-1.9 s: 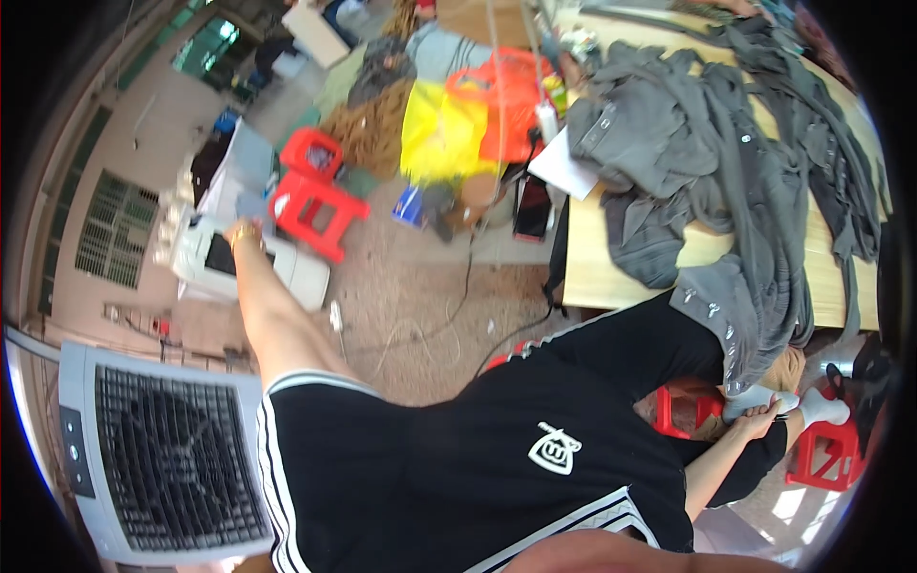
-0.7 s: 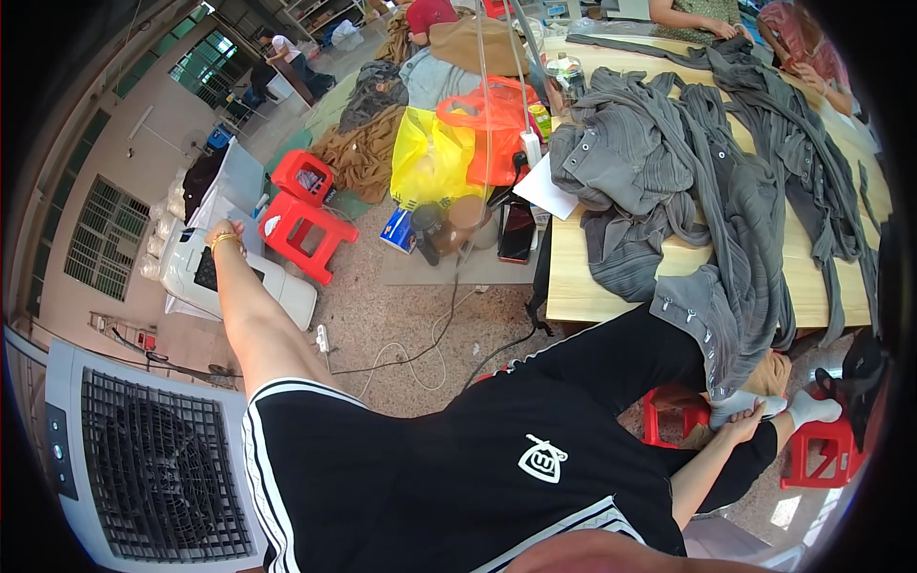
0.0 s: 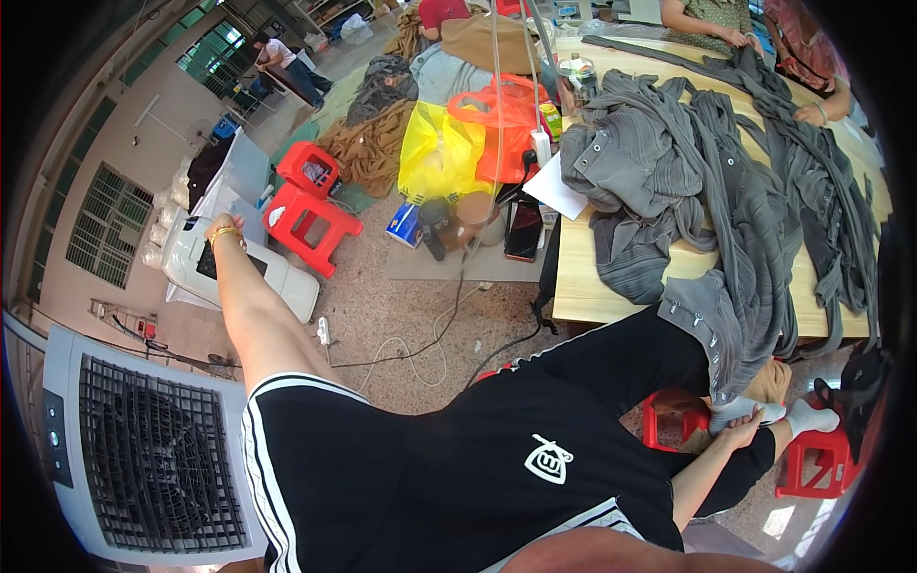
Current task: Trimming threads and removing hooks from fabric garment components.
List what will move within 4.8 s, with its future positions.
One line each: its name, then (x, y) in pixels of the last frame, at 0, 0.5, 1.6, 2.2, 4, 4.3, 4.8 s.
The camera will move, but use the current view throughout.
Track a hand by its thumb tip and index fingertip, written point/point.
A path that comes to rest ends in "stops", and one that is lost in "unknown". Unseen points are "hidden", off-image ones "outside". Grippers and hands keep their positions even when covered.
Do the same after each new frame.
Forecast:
metal thread snips: hidden hidden hidden (754, 414) (721, 328) (719, 325) (725, 320)
gray ribbed garment with metal hooks: (725, 318) (725, 318) (725, 318) (725, 318) (712, 297) stops
left hand: (228, 217)/(230, 217) (226, 213)/(232, 210) (245, 250)/(248, 250) (407, 138)/(413, 133) (698, 285)/(703, 281) stops
right hand: (765, 411)/(759, 405) (766, 410)/(760, 405) (767, 409)/(759, 402) (760, 406)/(751, 405) (715, 341)/(727, 309) (716, 337)/(725, 308) (721, 331)/(732, 304)

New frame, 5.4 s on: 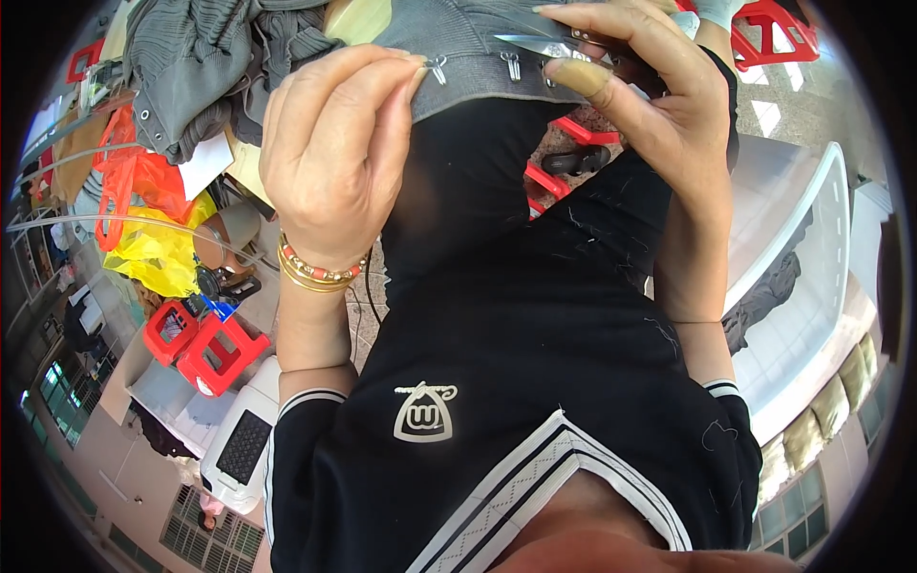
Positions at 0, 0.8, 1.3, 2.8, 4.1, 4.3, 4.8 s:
metal thread snips: (570, 49) (574, 59) (519, 50) (584, 90) (483, 87) (502, 77) (596, 87)
gray ribbed garment with metal hooks: (461, 32) (460, 33) (441, 25) (454, 56) (430, 54) (438, 48) (481, 43)
left hand: (402, 78)/(402, 62) (376, 78)/(375, 40) (416, 70)/(406, 56) (340, 151)/(324, 131) (382, 86)/(386, 65) (384, 87)/(389, 65) (451, 99)/(457, 73)
right hand: (549, 81)/(554, 13) (562, 90)/(551, 28) (521, 92)/(505, 18) (581, 121)/(566, 62) (503, 112)/(481, 53) (520, 101)/(505, 45) (580, 113)/(585, 44)

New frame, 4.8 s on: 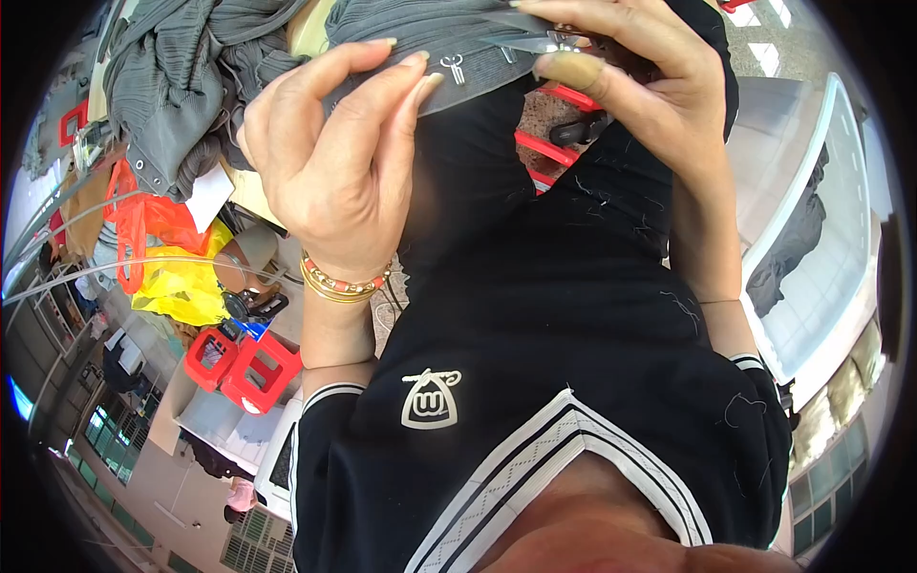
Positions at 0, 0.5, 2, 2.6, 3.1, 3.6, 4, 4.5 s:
metal thread snips: (556, 42) (513, 63) (509, 70) (459, 81) (439, 82) (584, 42) (585, 50) (553, 60)
gray ribbed garment with metal hooks: (430, 26) (427, 25) (409, 57) (390, 64) (370, 66) (445, 33) (458, 30) (456, 37)
left hand: (414, 88)/(410, 61) (430, 81)/(421, 68) (357, 120)/(350, 79) (371, 100)/(357, 90) (362, 108)/(342, 100) (428, 109)/(424, 66) (454, 95)/(471, 59) (450, 87)/(457, 61)
right hand: (547, 73)/outside (531, 89)/(499, 18) (510, 107)/(485, 32) (485, 106)/(438, 43) (479, 95)/(444, 43) (568, 66)/(557, 5) (571, 77)/(563, 16) (553, 90)/(542, 28)

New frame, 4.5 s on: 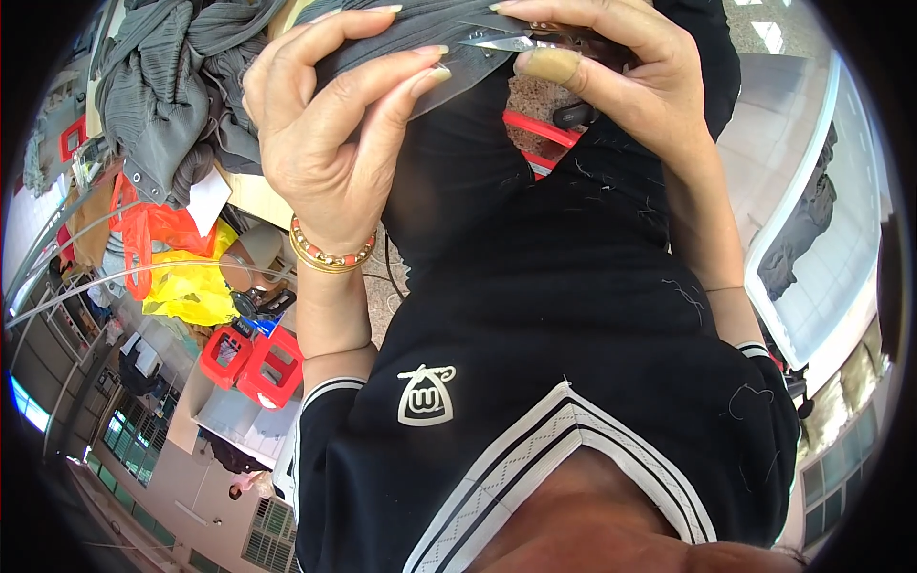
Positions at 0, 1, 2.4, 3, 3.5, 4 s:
metal thread snips: (524, 39) (495, 52) (505, 49) (463, 67) (462, 65) (495, 29)
gray ribbed garment with metal hooks: (423, 26) (422, 16) (373, 45) (368, 49) (367, 48) (356, 72)
left hand: (422, 78)/(424, 51) (392, 53)/(394, 41) (385, 103)/(357, 75) (385, 97)/(370, 88) (388, 104)/(375, 95) (349, 162)/(327, 157)
right hand: (528, 71)/(510, 6) (504, 79)/(478, 16) (503, 85)/(481, 22) (486, 95)/(437, 34) (481, 90)/(436, 32) (499, 75)/outside

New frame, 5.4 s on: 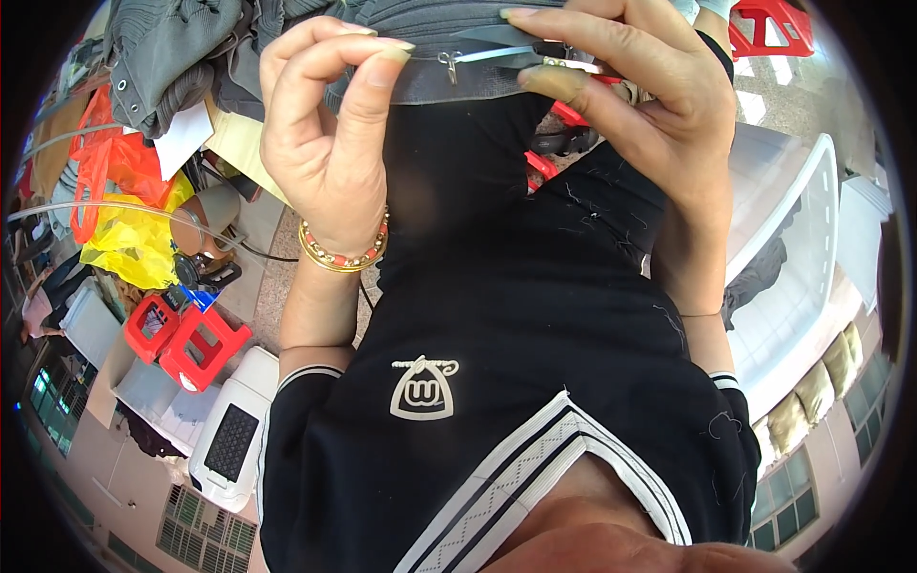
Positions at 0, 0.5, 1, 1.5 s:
metal thread snips: (530, 47) (499, 50) (642, 41) (623, 52)
gray ribbed garment with metal hooks: (437, 23) (446, 20) (473, 20) (484, 16)
left hand: (397, 62)/(389, 50) (389, 43)/(390, 31) (365, 69)/(349, 45) (397, 71)/(390, 25)
right hand: (541, 89)/(527, 8) (529, 80)/(512, 21) (618, 58)/(628, 8) (607, 78)/(617, 24)

